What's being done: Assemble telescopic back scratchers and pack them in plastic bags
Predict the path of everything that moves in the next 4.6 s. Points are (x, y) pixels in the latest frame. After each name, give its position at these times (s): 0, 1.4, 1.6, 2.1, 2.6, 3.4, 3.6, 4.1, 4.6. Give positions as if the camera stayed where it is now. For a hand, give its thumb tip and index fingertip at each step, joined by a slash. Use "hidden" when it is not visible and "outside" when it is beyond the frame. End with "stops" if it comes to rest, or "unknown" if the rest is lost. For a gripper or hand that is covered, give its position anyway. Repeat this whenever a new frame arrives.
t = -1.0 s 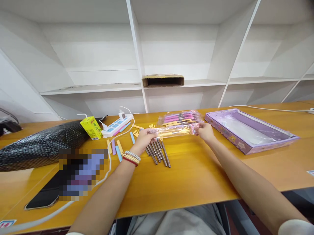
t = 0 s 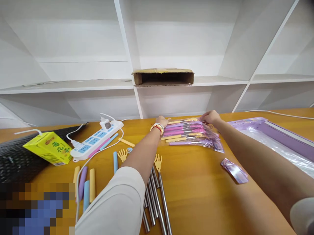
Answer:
yellow back scratcher in clear plastic bag: (185, 120) (185, 133) stops
left hand: (168, 121)/(166, 122) (140, 174)/(141, 175) (142, 172)/(143, 172) (136, 171)/(138, 173) (139, 172)/(139, 174) (156, 190)/(157, 171) (156, 191)/(157, 172) (156, 188)/(156, 171) (153, 186)/(154, 169)

